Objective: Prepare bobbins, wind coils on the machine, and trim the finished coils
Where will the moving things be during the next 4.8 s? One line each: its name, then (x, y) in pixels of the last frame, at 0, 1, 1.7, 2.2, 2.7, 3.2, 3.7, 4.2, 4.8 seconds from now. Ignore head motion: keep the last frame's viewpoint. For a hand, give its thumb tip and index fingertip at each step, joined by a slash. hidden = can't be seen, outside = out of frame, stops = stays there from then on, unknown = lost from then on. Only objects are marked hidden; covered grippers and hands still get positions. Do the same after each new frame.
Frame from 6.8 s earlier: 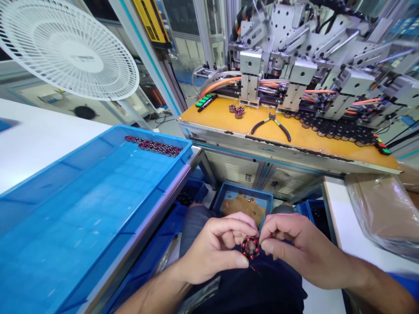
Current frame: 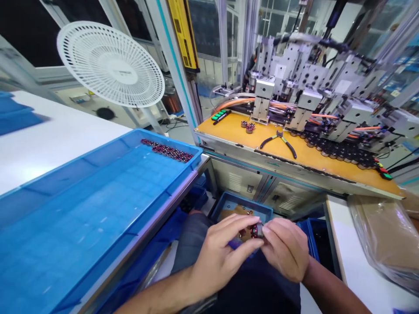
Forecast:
red wire-wound stator coil: (257, 230) (254, 238) (239, 222) (229, 216) (235, 216) (233, 217) (234, 218) (234, 217) (233, 223)
black and green wire cutters: (279, 140) (279, 140) (280, 143) (299, 177) (263, 259) (262, 255) (262, 256) (261, 258) (271, 253)
left hand: (263, 242)/(264, 222) (252, 246)/(263, 239) (235, 231)/(244, 226) (227, 223)/(233, 220) (233, 224)/(240, 218) (230, 228)/(237, 221) (231, 228)/(238, 222) (232, 229)/(239, 221) (230, 233)/(222, 227)
right hand: (262, 240)/(259, 236) (275, 241)/(266, 236) (257, 139)/(279, 127) (296, 192)/(293, 167) (265, 297)/(257, 243) (261, 287)/(259, 237) (262, 289)/(256, 239) (261, 285)/(254, 239) (266, 272)/(259, 235)

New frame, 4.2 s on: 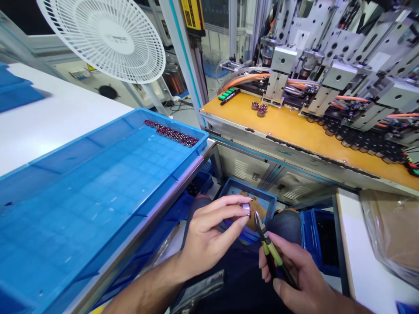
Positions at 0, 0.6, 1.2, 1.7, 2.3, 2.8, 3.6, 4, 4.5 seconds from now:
red wire-wound stator coil: (245, 209) (246, 215) (249, 219) (249, 221) (247, 218) (236, 210) (141, 143) (149, 128) (141, 120)
black and green wire cutters: (270, 248) (279, 244) (275, 255) (274, 254) (280, 243) (309, 188) (294, 123) stops
left hand: (243, 221)/(251, 214) (241, 225)/(234, 221) (240, 231)/(232, 221) (241, 232)/(234, 219) (241, 228)/(236, 212) (235, 215)/(235, 200) (145, 135)/(143, 134) (155, 126)/(150, 124) (158, 115)/(149, 109)
right hand: (273, 280)/(268, 235) (279, 267)/(271, 228) (283, 295)/(279, 241) (281, 293)/(267, 239) (282, 269)/(275, 227) (305, 199)/(299, 171) (292, 128)/(297, 126) (292, 128)/(298, 126) (292, 127)/(294, 124)

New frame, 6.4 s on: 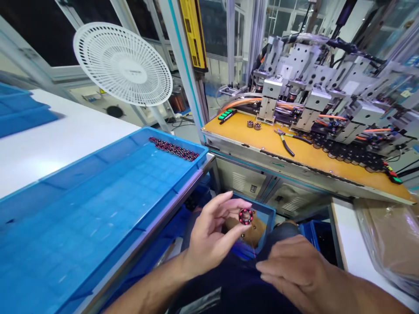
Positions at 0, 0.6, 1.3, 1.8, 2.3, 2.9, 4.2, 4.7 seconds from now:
red wire-wound stator coil: (246, 216) (248, 223) (257, 233) (260, 237) (264, 243) (271, 261) (264, 256) (266, 262)
left hand: (245, 224)/(232, 192) (251, 232)/(240, 197) (258, 249)/(263, 225) (260, 247)/(265, 228) (263, 254)/(270, 235) (272, 276)/(277, 260) (270, 286)/(272, 252) (266, 290)/(272, 259)
right hand: (271, 272)/(263, 273) (262, 232)/(263, 239) (263, 231)/(270, 238) (266, 240)/(274, 243) (274, 252)/(279, 249) (262, 250)/(266, 243) (274, 256)/(277, 271) (281, 273)/(275, 267)

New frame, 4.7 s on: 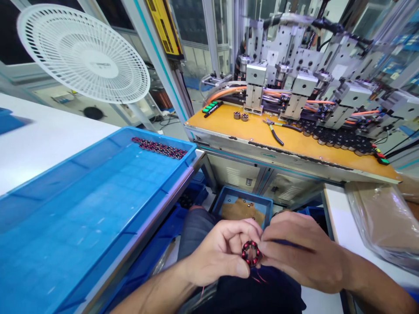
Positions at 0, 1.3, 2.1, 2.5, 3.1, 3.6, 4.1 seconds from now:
red wire-wound stator coil: (251, 253) (255, 242) (252, 236) (248, 225) (253, 235) (254, 230) (250, 222)
left hand: (249, 281)/(258, 250) (236, 280)/(233, 242) (235, 250)/(244, 227) (247, 254)/(241, 229) (246, 232)/(261, 232) (255, 250)/(241, 238) (252, 238)/(248, 227)
right hand: (267, 262)/(260, 257) (271, 238)/(265, 245) (269, 235)/(263, 241) (268, 231)/(262, 233) (269, 236)/(262, 242) (272, 227)/(266, 233) (256, 232)/(260, 241)

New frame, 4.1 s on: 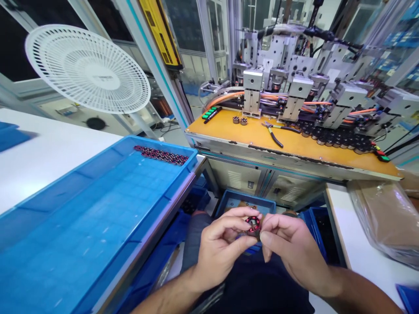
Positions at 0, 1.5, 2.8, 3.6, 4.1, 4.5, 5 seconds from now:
black and green wire cutters: (272, 132) (272, 132) (281, 144) (267, 245) (270, 244) (278, 251) (268, 251)
red wire-wound stator coil: (253, 226) (250, 226) (232, 216) (238, 217) (239, 217) (238, 222) (238, 223)
left hand: (255, 241)/(250, 231) (252, 237)/(257, 225) (231, 226)/(237, 221) (238, 228)/(243, 221) (238, 228)/(244, 221) (238, 232)/(222, 228) (235, 235)/(225, 224)
right hand: (260, 235)/(263, 244) (287, 229)/(285, 230) (281, 157)/(282, 142) (273, 273)/(265, 231) (266, 262)/(253, 234) (286, 279)/(273, 235) (277, 284)/(260, 236)

